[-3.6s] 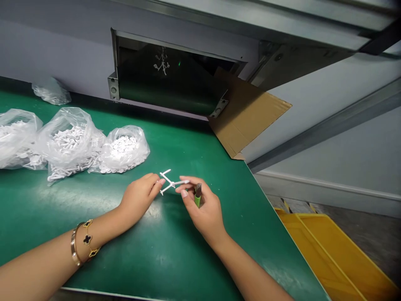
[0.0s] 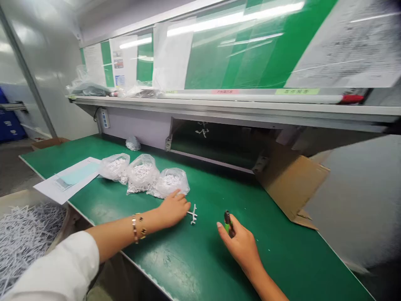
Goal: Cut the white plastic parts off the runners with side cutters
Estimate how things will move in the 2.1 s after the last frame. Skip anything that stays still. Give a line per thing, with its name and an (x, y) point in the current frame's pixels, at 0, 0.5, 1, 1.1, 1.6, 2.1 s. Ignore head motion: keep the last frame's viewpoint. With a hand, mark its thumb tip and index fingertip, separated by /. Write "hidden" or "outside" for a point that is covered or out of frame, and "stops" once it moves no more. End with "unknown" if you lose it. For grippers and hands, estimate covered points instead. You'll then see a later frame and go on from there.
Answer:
green-handled side cutters: (229, 224) (224, 224) (220, 223) (225, 222) (220, 219) (218, 227)
left hand: (185, 212)/(187, 209) (54, 193)/(57, 191) (101, 202)/(105, 198) (139, 205)/(144, 203) (202, 219)/(204, 216) (206, 235)/(209, 239)

